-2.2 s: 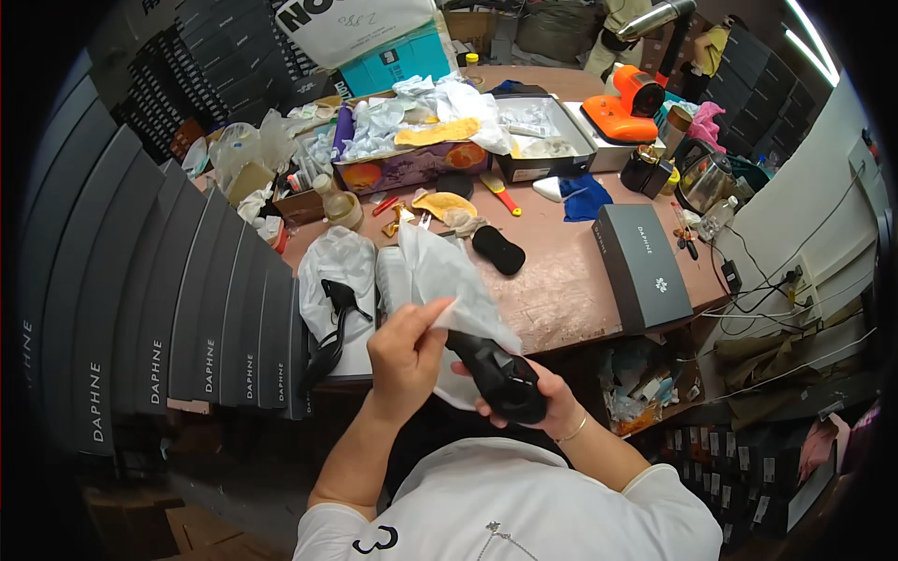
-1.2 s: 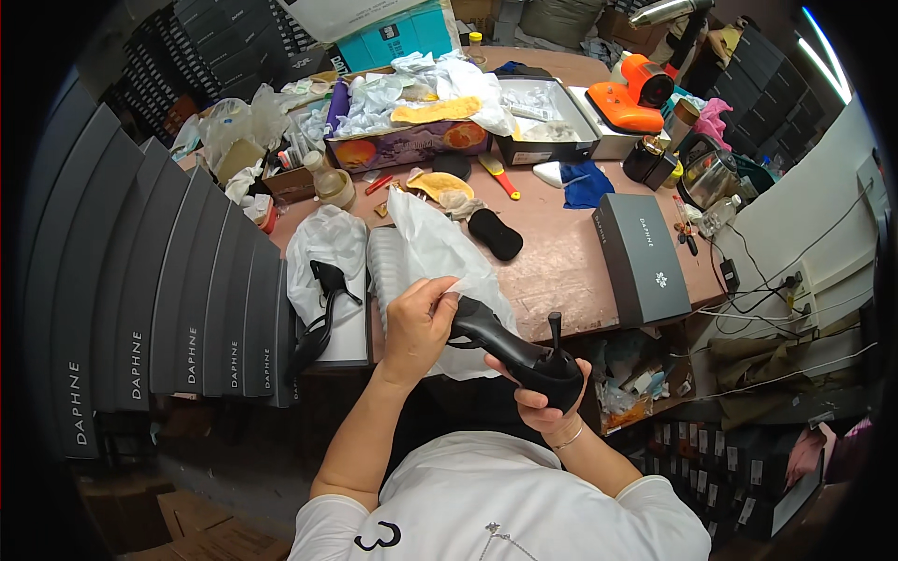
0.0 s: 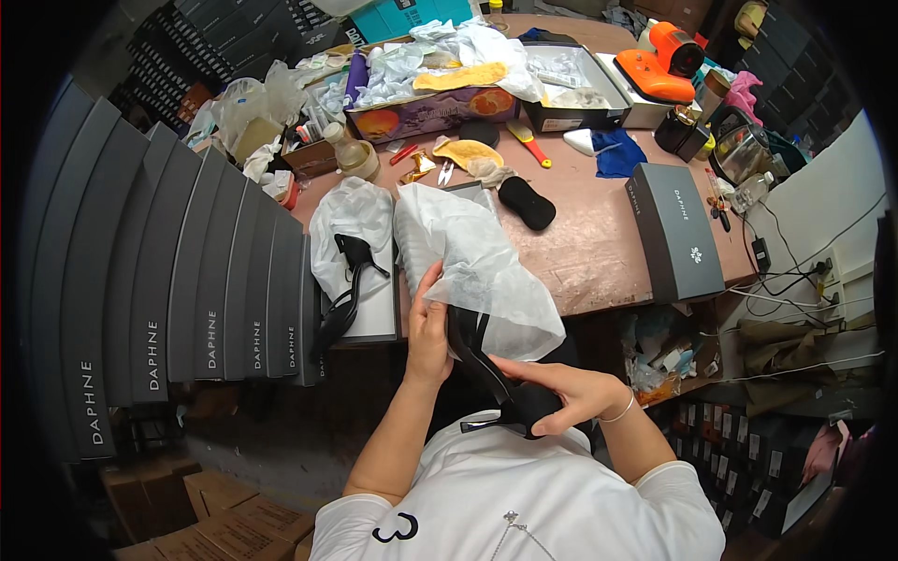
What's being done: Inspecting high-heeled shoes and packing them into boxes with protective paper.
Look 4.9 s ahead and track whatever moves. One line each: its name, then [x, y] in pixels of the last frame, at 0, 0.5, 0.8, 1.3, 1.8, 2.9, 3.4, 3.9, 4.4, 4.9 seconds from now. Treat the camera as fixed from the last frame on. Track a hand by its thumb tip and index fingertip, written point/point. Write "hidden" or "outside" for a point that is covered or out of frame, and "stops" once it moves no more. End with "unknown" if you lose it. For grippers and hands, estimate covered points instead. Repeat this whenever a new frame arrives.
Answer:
white shoe dust bag: [484, 273] [509, 262] [575, 262] [600, 242] stops
black high-heeled shoe: [345, 292] [345, 292] [345, 292] [339, 275] [426, 312] [386, 343] [406, 331] [377, 333] [382, 323] [529, 227]
left hand: [440, 290]/[441, 263] [490, 381]/[519, 360] [560, 414]/[594, 387] [360, 311]/[344, 293] [401, 348]/[377, 319] [404, 329]/[450, 321] [419, 341]/[451, 319] [380, 342]/[431, 310] [409, 331]/[392, 313] [366, 189]/[369, 183]
right hand: [541, 433]/[491, 360] [513, 348]/[501, 307] [568, 291]/[570, 261] [610, 313]/[614, 294] [466, 319]/[473, 255] [453, 395]/[442, 362] [431, 380]/[437, 376] [482, 374]/[478, 388] [453, 404]/[425, 359] [611, 302]/[554, 280]

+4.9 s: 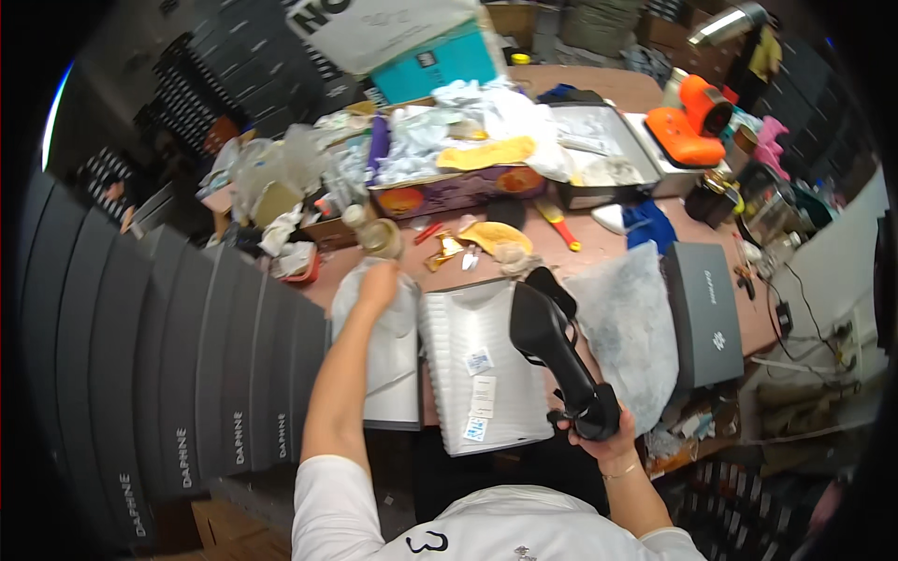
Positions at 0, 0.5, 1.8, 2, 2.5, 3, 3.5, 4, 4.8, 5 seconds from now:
black high-heeled shoe: [561, 358] [585, 369] hidden hidden hidden hidden hidden hidden hidden hidden
white shoe dust bag: [382, 306] [488, 268] [450, 375] [503, 390] [507, 383] [509, 435] [360, 372] [539, 332] [479, 342] [471, 339]
white ribbed foam sheet: [484, 367] [484, 367] [484, 367] [484, 367] [484, 367] [484, 367] [484, 367] [484, 367] [432, 392] [491, 379]
left hand: [396, 267]/[398, 259] [435, 322]/[432, 317] [479, 458]/[499, 443] [488, 477]/[514, 463] [544, 494]/[580, 479] [495, 524]/[479, 482] [376, 432]/[361, 400] [440, 442]/[455, 441] [472, 426]/[468, 422] [484, 444]/[483, 440]
right hand: [633, 415]/[581, 386] [661, 417]/[616, 407] [506, 466]/[493, 433] [537, 423]/[520, 394] [518, 411]/[500, 379] [484, 454]/[481, 408] [562, 439]/[545, 398] [540, 362]/[537, 346] [481, 393]/[487, 376] [465, 383]/[464, 368]

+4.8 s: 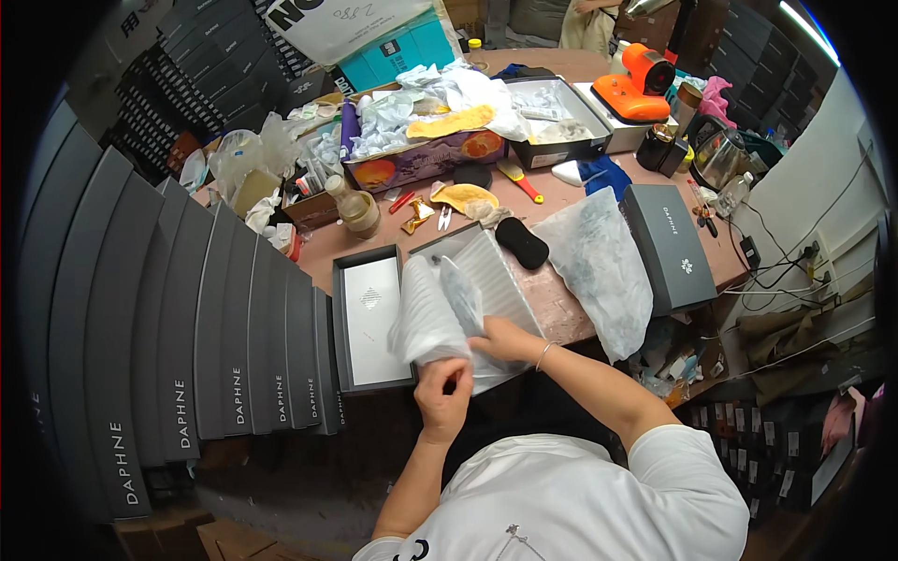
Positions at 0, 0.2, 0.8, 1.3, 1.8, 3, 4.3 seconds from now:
white shoe dust bag: [600, 266] [600, 266] [601, 268] [598, 264] [573, 252] [441, 286] hidden
white shoe dust bag: [460, 297] [452, 296] [428, 291] hidden hidden hidden hidden
white ribbed foam sheet: [428, 320] [491, 300] [494, 307] [499, 307] [457, 323] [457, 323] [447, 317]
grey shoebox base: [474, 306] [474, 306] [474, 306] [474, 306] [474, 306] [474, 306] [450, 321]
left hand: [468, 368]/[463, 363] [481, 388]/[480, 383] [463, 344]/[447, 325] [492, 340]/[493, 329] [557, 290]/[581, 286] [466, 295]/[440, 285] [408, 357]/[403, 342]
right hand: [469, 346]/[472, 331] [451, 346]/[448, 331] [632, 311]/[643, 295] [627, 310]/[633, 286] [549, 317]/[519, 297] [474, 309]/[471, 296] [431, 355]/[415, 291]

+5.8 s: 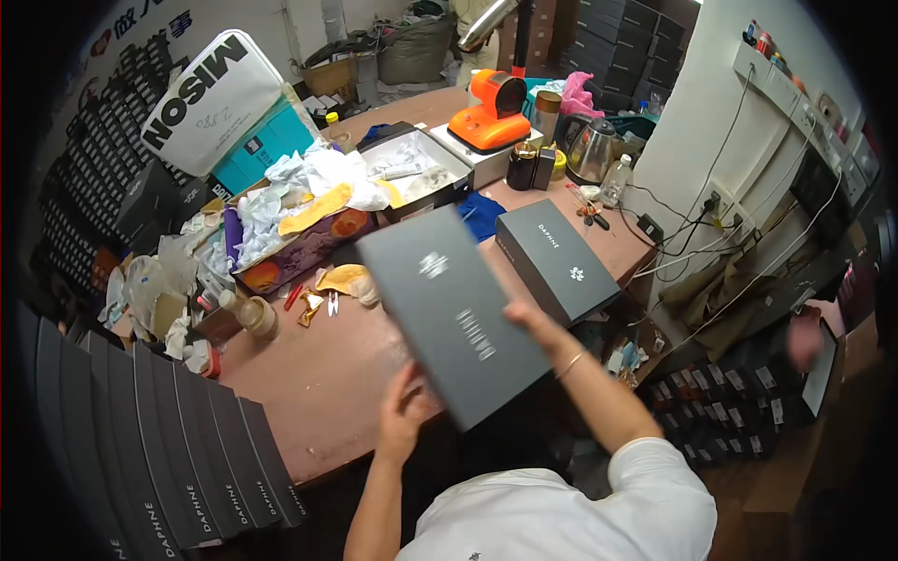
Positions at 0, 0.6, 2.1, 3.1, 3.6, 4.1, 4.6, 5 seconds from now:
grey shoebox base: [456, 330] [554, 258] stops
grey DAPHNE shoebox lid: [452, 314] [573, 235] stops
grey DAPHNE shoebox lid: hidden hidden [385, 380] [371, 361] [396, 365] [320, 424] [319, 442] [319, 442]
grey shoebox base: hidden hidden [385, 398] [367, 387] [396, 387] [379, 388] stops
left hand: [411, 405]/[403, 378] [421, 463]/[403, 437] [360, 380]/[346, 364] [501, 397]/[492, 369] [375, 419]/[380, 412] [310, 457]/[287, 434] outside outside
right hand: [489, 327]/[477, 313] [186, 319]/[89, 293] [436, 429]/[420, 392] [437, 395]/[434, 383] [453, 370]/[450, 372] [375, 471]/[363, 447] [595, 463]/[591, 459] [578, 495]/[580, 491]

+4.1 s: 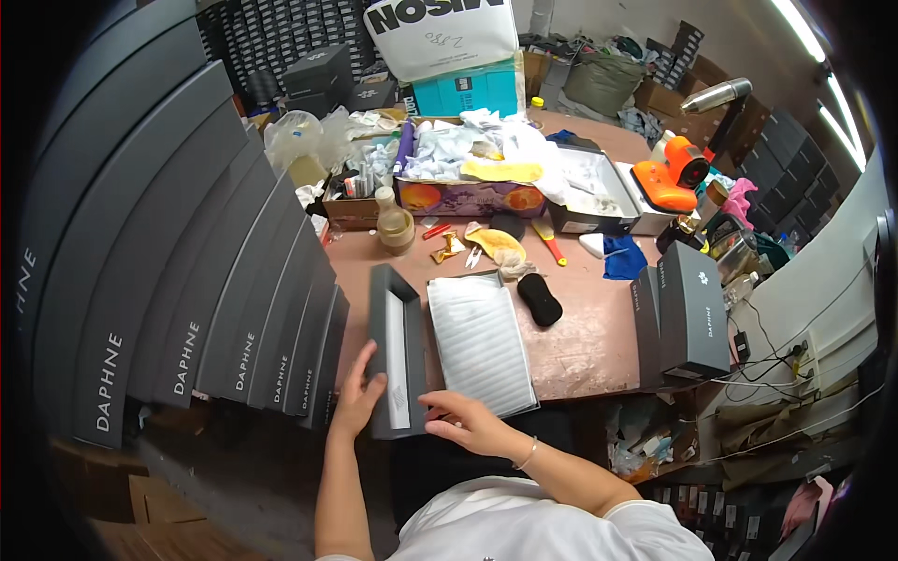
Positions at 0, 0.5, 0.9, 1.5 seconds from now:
grey DAPHNE shoebox lid: [396, 351] [381, 366] stops
left hand: [379, 374]/[362, 343] [404, 558]/[402, 553] [397, 544]/[396, 543] [383, 430]/[376, 429]
right hand: [441, 416]/[438, 390] [585, 516]/[583, 511] [553, 537]/[555, 535] [593, 403]/[589, 407]

